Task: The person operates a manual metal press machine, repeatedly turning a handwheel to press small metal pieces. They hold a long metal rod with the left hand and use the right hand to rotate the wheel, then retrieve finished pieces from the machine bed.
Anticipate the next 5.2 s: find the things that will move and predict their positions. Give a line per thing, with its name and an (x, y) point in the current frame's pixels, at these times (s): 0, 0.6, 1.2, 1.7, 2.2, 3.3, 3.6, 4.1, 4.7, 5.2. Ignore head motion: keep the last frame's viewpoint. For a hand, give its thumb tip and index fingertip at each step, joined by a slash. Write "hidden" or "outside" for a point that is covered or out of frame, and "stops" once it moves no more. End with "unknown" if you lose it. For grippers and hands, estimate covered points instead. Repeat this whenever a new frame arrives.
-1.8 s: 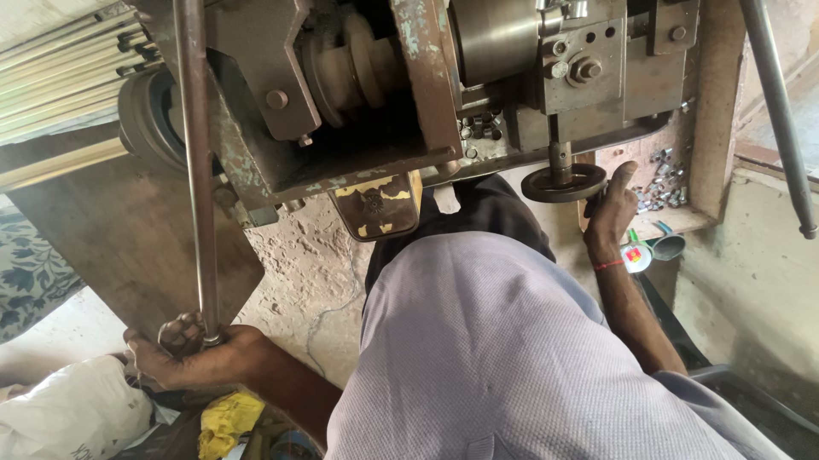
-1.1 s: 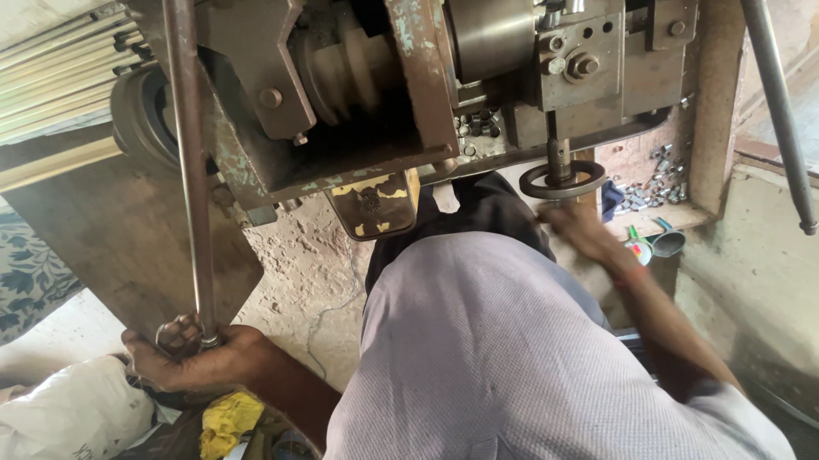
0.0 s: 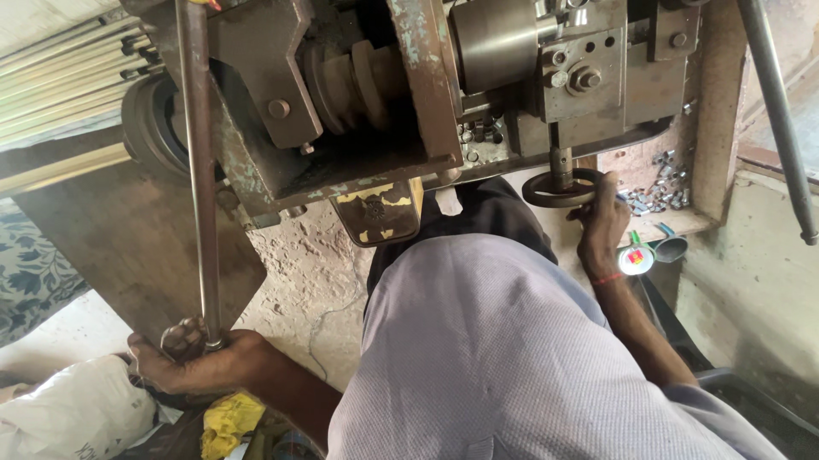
left hand: (178, 330)/(138, 344) (173, 345)/(141, 343) (139, 358)/(138, 330) (198, 318)/(147, 341) (185, 330)/(142, 339) (200, 316)/(158, 340) (149, 358)/(133, 331) (175, 345)/(141, 339) (149, 355)/(134, 337) (180, 324)/(134, 339)
right hand: (613, 180)/(578, 182) (633, 168)/(596, 203) (586, 199)/(577, 204) (533, 194)/(535, 184) (541, 209)/(536, 205) (527, 195)/(531, 198) (584, 201)/(573, 209) (546, 198)/(549, 185) (570, 195)/(555, 211) (639, 171)/(605, 207)

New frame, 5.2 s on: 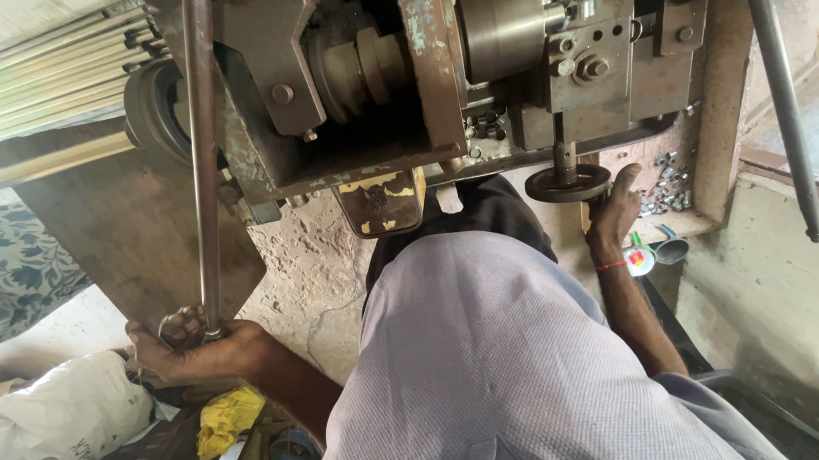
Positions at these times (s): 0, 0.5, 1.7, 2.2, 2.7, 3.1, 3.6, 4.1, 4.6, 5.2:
left hand: (178, 315)/(131, 330) (182, 317)/(139, 330) (174, 330)/(139, 334) (166, 344)/(138, 333) (172, 332)/(138, 334) (155, 355)/(137, 329) (207, 310)/(145, 342) (150, 355)/(137, 326) (142, 356)/(139, 324) (158, 345)/(132, 329)
right hand: (641, 169)/(607, 205) (589, 187)/(566, 215) (589, 191)/(581, 176) (625, 179)/(583, 185) (644, 172)/(607, 202) (593, 183)/(569, 211) (555, 215)/(553, 225) (532, 209)/(539, 195) (564, 193)/(554, 210) (638, 168)/(590, 193)

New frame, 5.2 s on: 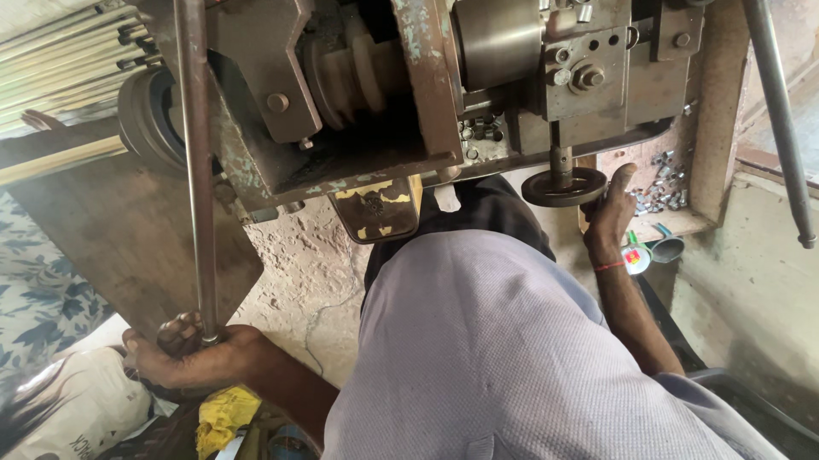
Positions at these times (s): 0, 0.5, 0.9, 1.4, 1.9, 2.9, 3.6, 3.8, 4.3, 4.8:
left hand: (152, 351)/(126, 335) (183, 316)/(141, 347) (143, 359)/(143, 332) (133, 354)/(132, 331) (134, 363)/(131, 330) (132, 356)/(132, 326) (125, 352)/(133, 333) (130, 358)/(131, 327) (143, 356)/(136, 334) (158, 344)/(133, 335)
right hand: (633, 169)/(585, 193) (534, 194)/(532, 188) (529, 199)/(526, 195) (575, 202)/(568, 200) (616, 175)/(577, 183) (561, 188)/(558, 184) (524, 205)/(528, 191) (575, 193)/(570, 183) (618, 173)/(575, 179) (633, 167)/(593, 205)

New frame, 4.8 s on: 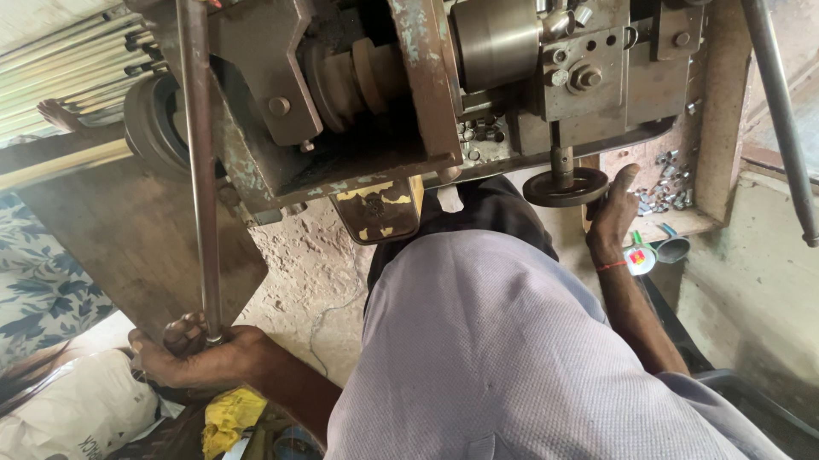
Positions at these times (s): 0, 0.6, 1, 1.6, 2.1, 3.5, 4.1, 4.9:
left hand: (166, 344)/(141, 335) (149, 352)/(136, 329) (148, 358)/(142, 332) (142, 355)/(132, 328) (183, 328)/(137, 334) (185, 330)/(142, 335) (182, 330)/(135, 335) (168, 346)/(139, 333)
right hand: (638, 168)/(598, 207) (583, 206)/(573, 212) (548, 193)/(546, 184) (556, 196)/(550, 207) (632, 169)/(596, 209) (530, 214)/(527, 205) (622, 174)/(582, 175) (631, 171)/(588, 202)

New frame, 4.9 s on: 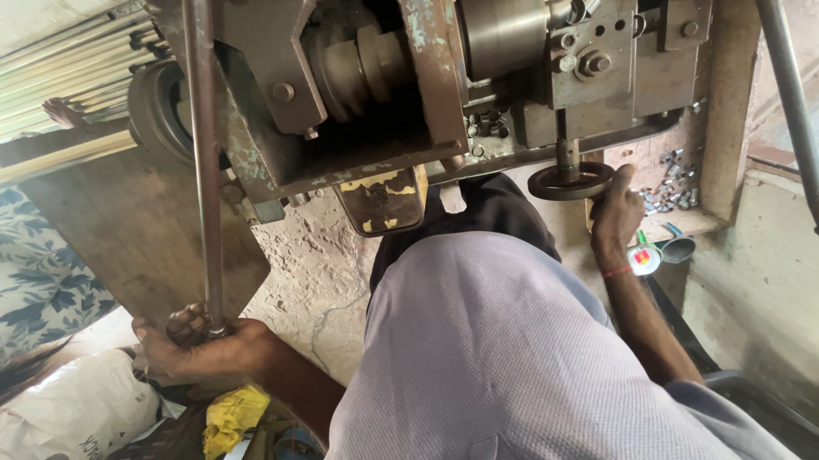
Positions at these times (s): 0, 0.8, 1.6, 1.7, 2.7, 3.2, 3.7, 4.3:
left hand: (168, 340)/(139, 327) (205, 330)/(163, 342) (140, 344)/(142, 314) (139, 343)/(139, 315) (187, 325)/(157, 325) (167, 332)/(141, 327) (141, 352)/(139, 324) (143, 346)/(141, 319)
right hand: (635, 167)/(591, 199) (561, 188)/(551, 177) (598, 176)/(576, 198) (613, 171)/(581, 182) (603, 180)/(579, 207) (545, 222)/(547, 216) (527, 204)/(531, 196) (623, 168)/(585, 174)

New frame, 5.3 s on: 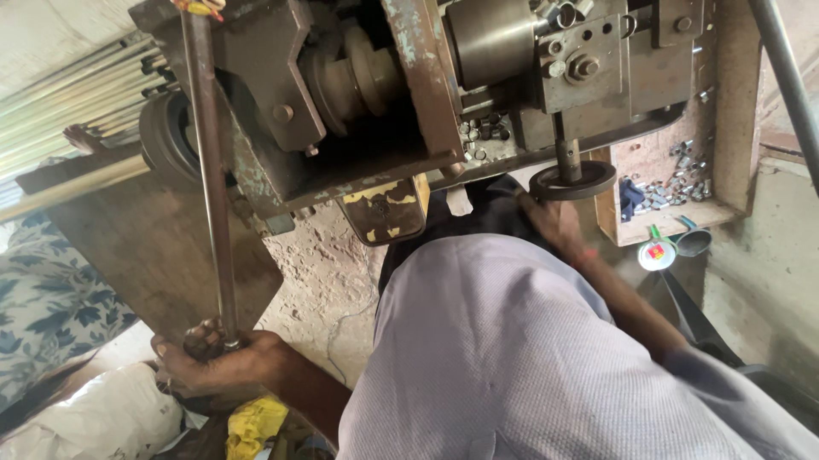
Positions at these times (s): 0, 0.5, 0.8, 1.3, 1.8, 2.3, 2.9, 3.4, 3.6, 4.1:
left hand: (162, 354)/(159, 335) (229, 335)/(184, 349) (199, 327)/(158, 341) (194, 340)/(166, 340) (218, 312)/(172, 343) (179, 350)/(168, 333) (216, 334)/(167, 349) (191, 344)/(160, 344) (164, 353)/(158, 334) (165, 363)/(149, 340)
right hand: (529, 193)/(536, 187) (560, 185)/(563, 169) (531, 203)/(529, 189) (565, 196)/(559, 198) (654, 162)/(614, 199) (581, 187)/(578, 204) (549, 195)/(555, 198) (603, 192)/(594, 194) (543, 200)/(544, 191) (649, 165)/(604, 201)

